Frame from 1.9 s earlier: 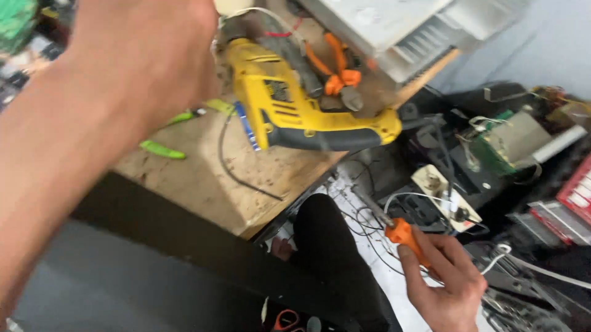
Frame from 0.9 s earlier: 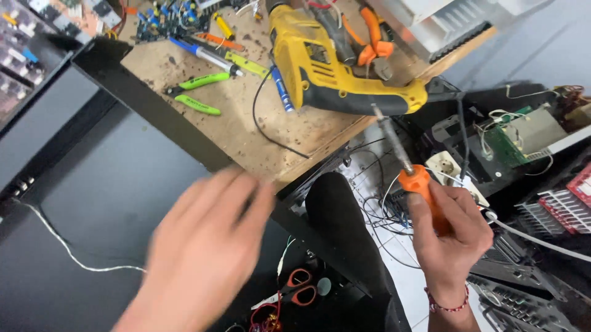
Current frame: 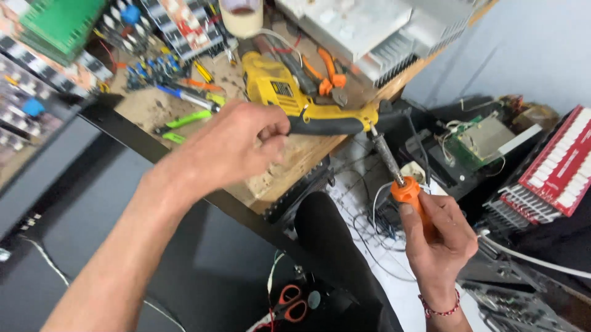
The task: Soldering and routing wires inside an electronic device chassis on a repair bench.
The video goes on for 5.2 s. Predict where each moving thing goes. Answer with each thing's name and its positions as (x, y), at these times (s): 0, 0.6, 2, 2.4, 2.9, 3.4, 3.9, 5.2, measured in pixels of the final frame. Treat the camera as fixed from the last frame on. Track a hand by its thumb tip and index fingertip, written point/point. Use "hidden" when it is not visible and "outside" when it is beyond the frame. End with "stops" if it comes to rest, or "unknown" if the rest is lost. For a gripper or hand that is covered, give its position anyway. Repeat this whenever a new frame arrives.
orange-handled soldering iron: (404, 188) (351, 241) outside outside outside outside outside outside
short black wire: (190, 253) outside hidden hidden hidden hidden hidden hidden
left hand: (280, 143)/(278, 154) outside outside outside outside outside outside outside
right hand: (407, 206)/(419, 194) (353, 258)/(365, 241) outside outside outside outside/(245, 331) outside outside

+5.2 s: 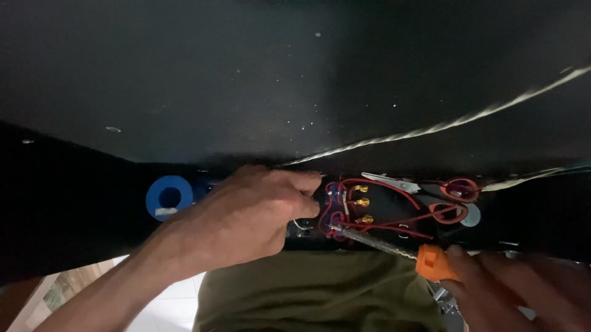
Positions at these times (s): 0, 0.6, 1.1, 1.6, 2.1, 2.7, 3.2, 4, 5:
orange-handled soldering iron: (428, 262) (421, 262) (415, 264) (402, 263) (414, 260) (409, 262) (409, 260) (398, 258) (397, 257)
left hand: (281, 211)/(315, 225) (269, 210)/(295, 231) (273, 212)/(296, 230) (283, 213)/(307, 225) (283, 213)/(299, 230) (286, 212)/(298, 228) (297, 219)/(311, 226) (297, 219)/(313, 225) (296, 217)/(309, 225)
right hand: (444, 286)/(454, 256) (446, 275)/(443, 255) (446, 292)/(435, 262) (424, 285)/(427, 264) (445, 300)/(433, 271) (436, 303)/(433, 275) (442, 297)/(432, 270) (426, 280)/(420, 256) (456, 274)/(421, 258)

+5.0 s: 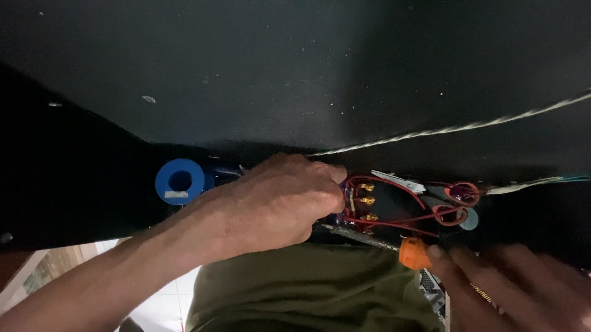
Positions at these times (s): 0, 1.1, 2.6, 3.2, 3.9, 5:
orange-handled soldering iron: (409, 252) (409, 250) (408, 251) (408, 252) (408, 252) (454, 283)
right hand: (468, 270)/(433, 253) (472, 284)/(433, 247) (451, 299)/(433, 254) (445, 305)/(433, 256) (450, 300)/(434, 256) (476, 290)/(485, 286)

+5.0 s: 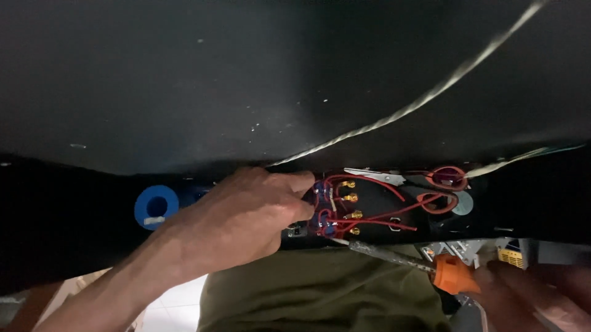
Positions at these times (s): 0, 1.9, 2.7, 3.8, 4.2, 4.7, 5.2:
orange-handled soldering iron: (446, 273) (419, 272) (448, 260) (467, 276) (461, 278) (493, 271) (512, 292)
left hand: (265, 216)/(289, 232) (254, 215)/(284, 227) (255, 216)/(286, 227) (270, 279)/(293, 255) outside outside/(420, 320) (319, 307)/(358, 281)
right hand: (470, 279)/(477, 274) (408, 282)/(410, 264) (468, 275)/(482, 248) (463, 284)/(475, 269) (415, 303)/(401, 277) (427, 288)/(425, 265) (419, 280)/(428, 257)

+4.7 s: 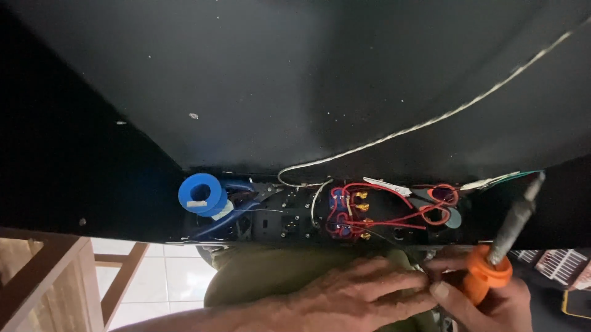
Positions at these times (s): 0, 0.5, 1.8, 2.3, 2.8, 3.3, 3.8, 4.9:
orange-handled soldering iron: (489, 265) (505, 281) (507, 254) (538, 246) (524, 252) (555, 275) (528, 254) (510, 253)
short black wire: (397, 249) (400, 242) (387, 213) (394, 220) (394, 211) (395, 234) (392, 215) (388, 215)
left hand: outside/(440, 297) (360, 281)/(400, 253) (296, 210)/(296, 172) (302, 219)/(306, 184) (298, 197)/(295, 173) (309, 213)/(317, 184) (324, 195)/(315, 201) (304, 222)/(314, 217)
right hand: (435, 283)/(432, 263) (428, 276)/(435, 256) (438, 245)/(448, 237) (461, 241)/(470, 243) (448, 241)/(453, 237) (495, 268)/(563, 263) (456, 244)/(498, 241) (445, 238)/(449, 233)

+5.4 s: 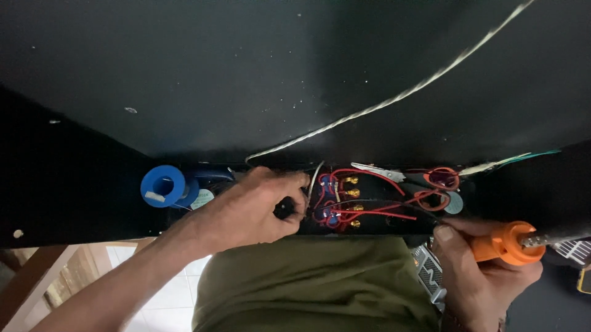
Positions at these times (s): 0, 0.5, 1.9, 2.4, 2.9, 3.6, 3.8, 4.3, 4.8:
orange-handled soldering iron: (520, 243) (520, 242) (518, 231) (523, 234) (500, 287) (562, 245) (545, 230) (536, 216) (461, 245)
short black wire: (383, 201) (385, 202) (378, 195) (376, 198) (358, 252) (392, 213) (393, 210) (267, 177) (211, 204)
left hand: (297, 216)/(302, 215) (299, 217)/(304, 210) (302, 213)/(309, 183) (298, 206)/(290, 206) (302, 206)/(300, 212) (302, 194)/(314, 181) (308, 196)/(318, 167) (305, 189)/(316, 180) (259, 202)/(281, 188)
right hand: (446, 226)/(452, 219) (446, 225)/(452, 219) (444, 220)/(451, 214) (448, 224)/(451, 218) (435, 302)/(443, 288) (468, 244)/(473, 231) (465, 246)/(452, 223) (479, 249)/(461, 241) (429, 258)/(420, 259)

